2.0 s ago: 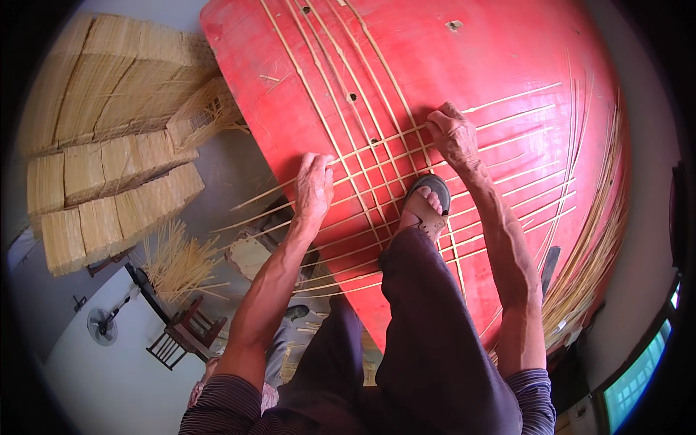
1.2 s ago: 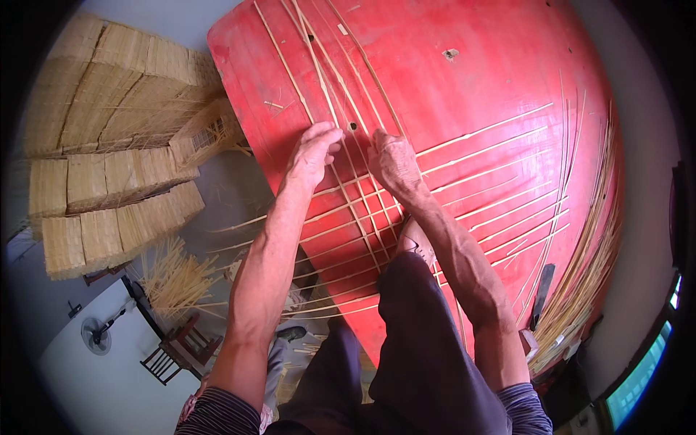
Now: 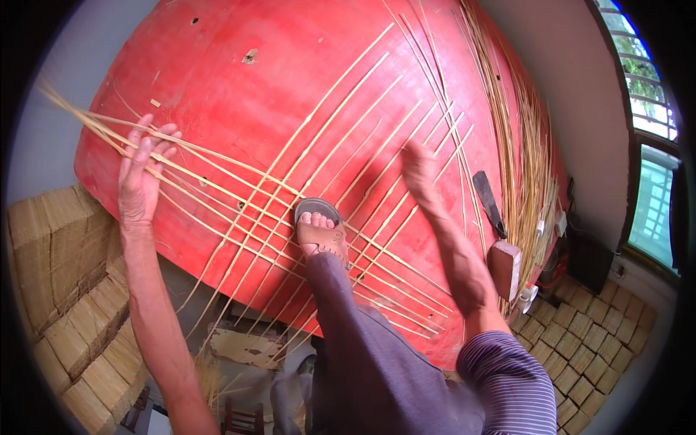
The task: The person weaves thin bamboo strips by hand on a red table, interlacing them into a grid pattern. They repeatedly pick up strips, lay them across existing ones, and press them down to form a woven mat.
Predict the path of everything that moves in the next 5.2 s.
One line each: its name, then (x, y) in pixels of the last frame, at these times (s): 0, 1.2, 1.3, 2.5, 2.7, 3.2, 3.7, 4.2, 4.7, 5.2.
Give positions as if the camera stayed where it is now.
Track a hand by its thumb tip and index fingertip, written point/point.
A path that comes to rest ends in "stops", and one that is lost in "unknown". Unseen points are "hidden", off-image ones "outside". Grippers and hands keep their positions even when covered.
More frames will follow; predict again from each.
thin bamboo strip: hidden hidden (514, 140) (226, 171) (227, 170) (226, 173) (223, 176) (226, 193) stops
bunch of long bamboo strips: (174, 161) (178, 168) (164, 176) (185, 180) stops
left hand: (140, 145)/(149, 120) (82, 165)/(117, 125) (76, 171)/(112, 130) (160, 265)/(164, 255) (160, 266)/(164, 256) (163, 271)/(168, 261) (179, 241)/(171, 232) (207, 241)/(199, 234) (213, 237)/(202, 228) (230, 232)/(209, 220)
right hand: (392, 156)/(390, 155) (513, 179)/(514, 183) (509, 146)/(510, 151) (277, 101)/(282, 94) (277, 106)/(282, 93) (275, 108)/(280, 93) (250, 132)/(252, 125) (256, 146)/(255, 141) (260, 145)/(257, 138) (254, 172)/(243, 161)

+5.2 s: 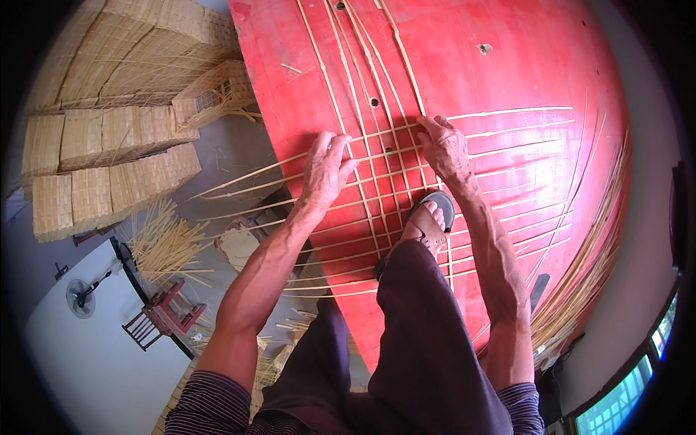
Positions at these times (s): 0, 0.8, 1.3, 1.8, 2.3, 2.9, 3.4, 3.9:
bunch of long bamboo strips: (362, 96) (362, 96) (356, 91) (352, 79) (362, 78) (358, 67) (362, 67) (371, 64)
left hand: (354, 162)/(348, 137) (352, 151)/(340, 128) (337, 100)/(331, 102) (371, 79)/(352, 74) (376, 79)/(371, 78) (371, 60)/(376, 56) (358, 33)/(369, 21) (346, 18)/(358, 11)
right hand: (421, 135)/(420, 119) (417, 138)/(422, 135) (410, 117)/(413, 108) (406, 110)/(408, 110) (406, 106)/(409, 109) (404, 107)/(403, 111) (513, 252)/(513, 254) (520, 294)/(521, 295)

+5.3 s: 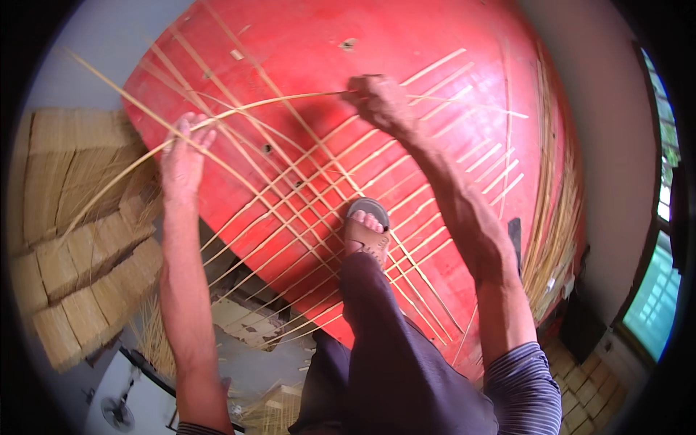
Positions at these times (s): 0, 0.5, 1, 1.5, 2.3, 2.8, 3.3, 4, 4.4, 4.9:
thin bamboo strip: (272, 100) (287, 126) (291, 123) (275, 135) (290, 151) (289, 152) (293, 150) (292, 149) (295, 145) (290, 135)
bunch of long bamboo strips: (228, 141) (250, 128) stops
left hand: (187, 122)/(197, 113) (206, 174)/(213, 169) (204, 175)/(211, 173) (229, 173)/(222, 162) (254, 188)/(248, 183) (252, 187)/(248, 181) (279, 173)/(267, 181) (278, 172)/(267, 182) (278, 171)/(269, 180) (276, 194)/(268, 186)
right hand: (346, 94)/(353, 92) (361, 82)/(362, 76) (361, 82)/(364, 79) (330, 89)/(331, 87) (332, 117)/(333, 114) (331, 118)/(332, 114) (334, 146)/(339, 143) (340, 144)/(341, 141) (402, 161)/(407, 151) (518, 319)/(536, 312)

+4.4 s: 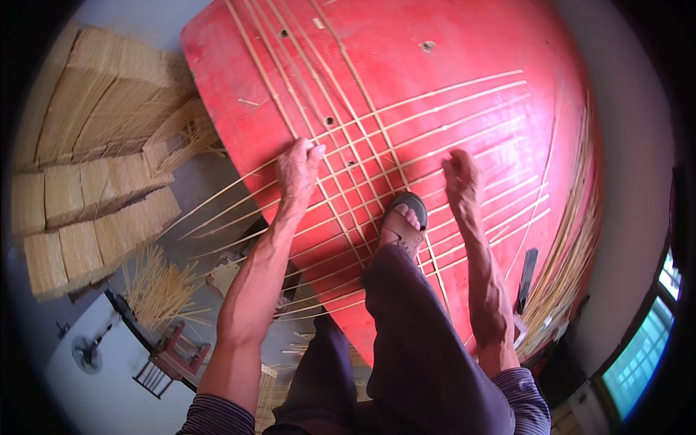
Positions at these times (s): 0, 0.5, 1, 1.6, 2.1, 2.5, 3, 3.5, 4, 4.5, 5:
reddish brick: (519, 330) (519, 330) (515, 347) (499, 347) (461, 270) (392, 232) (373, 208) (368, 218) (367, 211) stops
left hand: (323, 147)/(311, 153) (315, 169)/(309, 160) (347, 226)/(342, 220) (348, 234)/(340, 222) (349, 232)/(345, 223) (357, 226)/(354, 221) (345, 235)/(342, 227) (339, 236)/(337, 226) (342, 229)/(335, 221) (329, 230)/(320, 220) (324, 321)/(322, 317)
right hand: (445, 166)/(452, 158) (508, 344)/(526, 340) (507, 342)/(519, 338) (512, 330)/(527, 317) (475, 237)/(499, 215) (395, 205)/(416, 186) (358, 183)/(378, 172) (355, 202)/(385, 188) (489, 300)/(502, 297) (384, 340)/(383, 349) (376, 368)/(376, 370)

